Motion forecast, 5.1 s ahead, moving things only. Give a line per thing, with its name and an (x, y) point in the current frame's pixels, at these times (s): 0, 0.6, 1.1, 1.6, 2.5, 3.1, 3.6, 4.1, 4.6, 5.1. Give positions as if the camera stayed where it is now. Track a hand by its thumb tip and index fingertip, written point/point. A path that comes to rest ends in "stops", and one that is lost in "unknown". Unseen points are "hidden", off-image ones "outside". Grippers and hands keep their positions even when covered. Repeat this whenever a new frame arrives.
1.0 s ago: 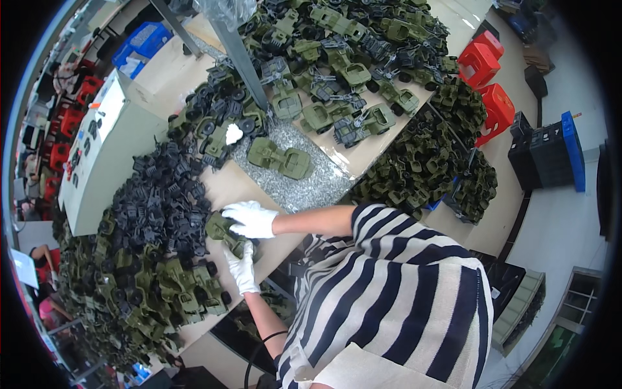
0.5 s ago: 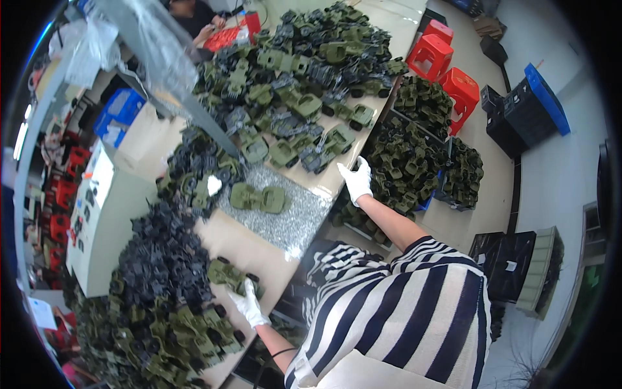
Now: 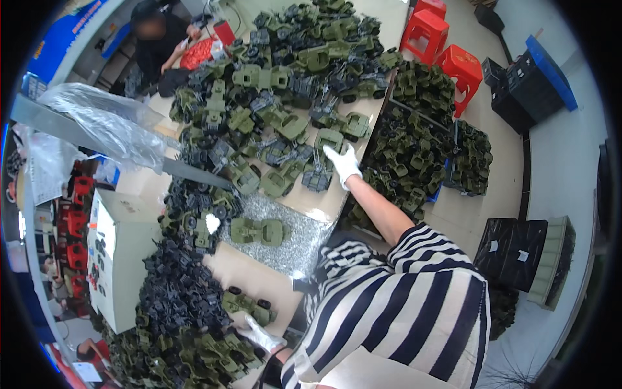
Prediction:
green toy jeep with gray hood: (279, 115) (279, 115) (279, 115) (278, 60) hidden hidden hidden hidden hidden hidden
green toy jeep with gray hood: (287, 172) (287, 172) (287, 172) (287, 172) (260, 65) (258, 76) stops
green toy jeep with gray hood: (265, 149) (265, 149) (265, 149) (265, 149) (265, 149) (261, 146) (269, 41) hidden hidden hidden
green toy jeep with gray hood: (237, 169) (237, 169) (237, 169) (237, 169) (237, 169) (237, 169) (237, 169) (237, 169) (237, 169) (250, 170)
left hand: (247, 317)/(235, 326) (248, 306)/(244, 310) stops
right hand: (325, 148)/(348, 145) (335, 143)/(335, 148) (286, 79)/(301, 56) (279, 85)/(299, 60) (297, 59)/(288, 45) (273, 160)/(269, 135) (279, 44)/(296, 21) (259, 126)/(240, 112) (253, 29)/(252, 16) (250, 162)/(248, 158)

